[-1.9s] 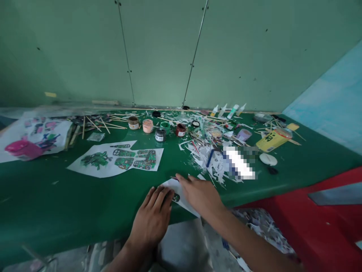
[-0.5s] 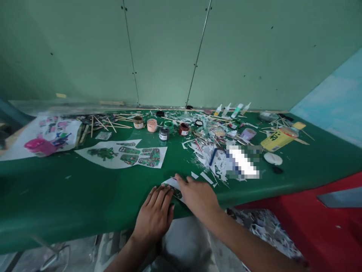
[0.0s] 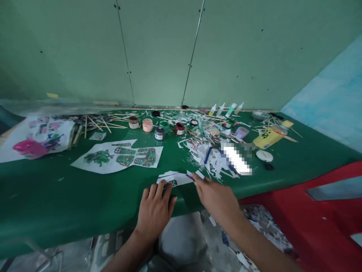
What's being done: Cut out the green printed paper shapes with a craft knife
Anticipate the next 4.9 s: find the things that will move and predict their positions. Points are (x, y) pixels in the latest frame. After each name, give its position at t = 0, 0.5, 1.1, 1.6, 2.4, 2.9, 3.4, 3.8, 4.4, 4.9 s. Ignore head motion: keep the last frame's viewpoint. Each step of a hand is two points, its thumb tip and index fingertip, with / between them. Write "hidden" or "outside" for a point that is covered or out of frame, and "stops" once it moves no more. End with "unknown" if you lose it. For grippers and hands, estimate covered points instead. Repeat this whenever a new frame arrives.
small green printed paper piece: (173, 181) (172, 181) (171, 184) (169, 187) (168, 187) (169, 185) (169, 185) (170, 185) (171, 187) (172, 188)
craft knife: (189, 176) (184, 175) (184, 181) (170, 179) (169, 183) (169, 182) (171, 183) (173, 185) (176, 187) (180, 189)
left hand: (172, 196)/(171, 184) (172, 196)/(172, 185) (170, 198)/(170, 186) (167, 201)/(169, 189) stops
right hand: (198, 183)/(190, 173) (197, 185)/(188, 174) (192, 186)/(184, 177) (178, 186)/(170, 175) (176, 187)/(169, 178) (176, 187)/(169, 178) (183, 192)/(171, 178) (186, 195)/(173, 180) (191, 198)/(176, 183) (195, 201)/(180, 185)

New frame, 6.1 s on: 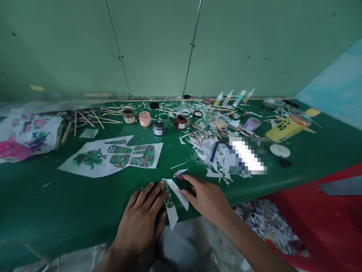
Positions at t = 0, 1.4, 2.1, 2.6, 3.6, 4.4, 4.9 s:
small green printed paper piece: (169, 202) (163, 200) (163, 182) (163, 182) (163, 182) (163, 184) (170, 193)
craft knife: (180, 178) (178, 187) (184, 188) (179, 191) (181, 194) (192, 181) (174, 179)
left hand: (161, 208)/(169, 192) (160, 201)/(167, 190) (161, 202)/(171, 188) (163, 202)/(171, 189) (163, 202)/(171, 189) (156, 194)/(165, 184) (169, 197)/(174, 188)
right hand: (184, 190)/(181, 178) (190, 193)/(180, 184) (191, 192)/(182, 185) (187, 196)/(179, 187) (197, 209)/(182, 191) (197, 187)/(192, 179) (183, 188)/(175, 176)

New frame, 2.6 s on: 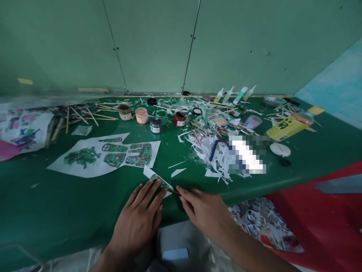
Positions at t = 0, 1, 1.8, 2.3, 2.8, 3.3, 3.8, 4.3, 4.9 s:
small green printed paper piece: (159, 182) (159, 183) (159, 185) (167, 194) (166, 189) (165, 185) (162, 187) (157, 190) (149, 184)
craft knife: (176, 192) (178, 194) (190, 181) (171, 179) (171, 180) (173, 183) (179, 181) (174, 182) (170, 184)
left hand: (159, 203)/(167, 190) (159, 203)/(167, 190) (152, 196)/(162, 184) (165, 198)/(171, 188) (165, 198)/(170, 188) (165, 199)/(170, 188) (144, 204)/(164, 194) (141, 200)/(163, 193) (151, 207)/(165, 191)
right hand: (184, 197)/(175, 187) (194, 210)/(179, 191) (195, 187)/(189, 179) (180, 188)/(172, 175) (181, 190)/(172, 175) (190, 198)/(175, 179) (187, 186)/(177, 177) (181, 187)/(171, 179) (180, 193)/(168, 181)

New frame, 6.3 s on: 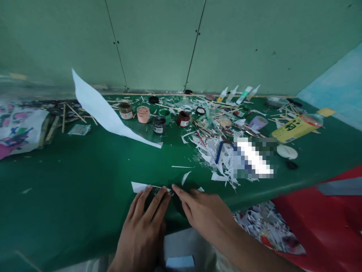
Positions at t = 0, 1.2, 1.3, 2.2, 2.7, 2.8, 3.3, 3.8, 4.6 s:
small green printed paper piece: (153, 189) (153, 189) (154, 189) (158, 183) (159, 183) (158, 183) (164, 182) (166, 183) (166, 183)
craft knife: (174, 191) (173, 191) (176, 191) (174, 191) (174, 191) (173, 191) (183, 196) (175, 199) (173, 195)
left hand: (158, 215)/(171, 195) (156, 213)/(171, 195) (157, 213)/(171, 195) (156, 211)/(171, 194) (156, 210)/(172, 194) (155, 210)/(171, 194) (157, 211)/(171, 200) (155, 212)/(169, 202) (155, 211)/(168, 202)
right hand: (186, 200)/(172, 186) (195, 200)/(173, 187) (198, 200)/(175, 187) (185, 198)/(172, 187) (184, 199)/(171, 186) (188, 201)/(172, 186) (189, 200)/(183, 195) (183, 199)/(174, 196) (184, 193)/(173, 192)

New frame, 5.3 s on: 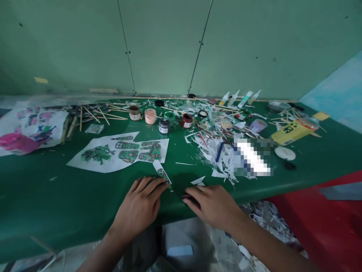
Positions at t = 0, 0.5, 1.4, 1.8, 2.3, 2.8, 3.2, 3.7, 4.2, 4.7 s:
craft knife: (186, 196) (181, 197) (179, 194) (182, 184) (176, 202) (176, 204) (182, 189) (181, 187) stops
left hand: (156, 193)/(169, 184) (154, 192)/(167, 183) (154, 191)/(163, 181) (154, 196)/(171, 188) (155, 196)/(170, 187) (156, 194)/(168, 184) (156, 198)/(171, 191) (153, 200)/(173, 192) (156, 203)/(172, 195) (156, 203)/(171, 192)
right hand: (183, 199)/(184, 195) (182, 197)/(178, 190) (181, 197)/(178, 191) (184, 186)/(184, 186) (176, 205)/(170, 191) (175, 206)/(170, 192) (185, 190)/(184, 190) (184, 187)/(185, 188) (181, 188)/(183, 190) (180, 185)/(183, 187)

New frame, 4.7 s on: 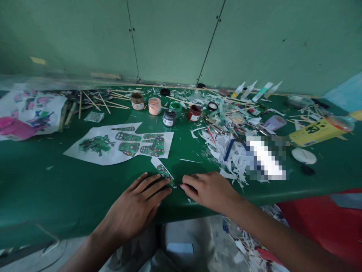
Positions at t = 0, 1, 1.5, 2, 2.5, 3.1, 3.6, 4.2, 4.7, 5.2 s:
small green printed paper piece: (163, 171) (162, 169) (162, 168) (163, 170) (159, 167) (165, 175) (167, 179) stops
craft knife: (181, 186) (180, 185) (180, 195) (179, 199) (178, 194) (197, 177) (177, 177) (174, 179) (174, 181) (178, 183)
left hand: (156, 201)/(173, 190) (158, 196)/(174, 187) (155, 192)/(173, 184) (155, 190)/(169, 179) (154, 191)/(171, 181) (167, 197)/(173, 181) (172, 210)/(173, 186) (170, 208)/(173, 185) (170, 207)/(173, 186) (173, 205)/(174, 185)
right hand: (184, 184)/(186, 186) (186, 184)/(188, 186) (180, 200)/(176, 184) (178, 206)/(173, 186) (179, 198)/(173, 183) (200, 185)/(198, 181) (182, 179)/(173, 172) (179, 181)/(172, 176) (186, 184)/(172, 173) (191, 187)/(175, 174)

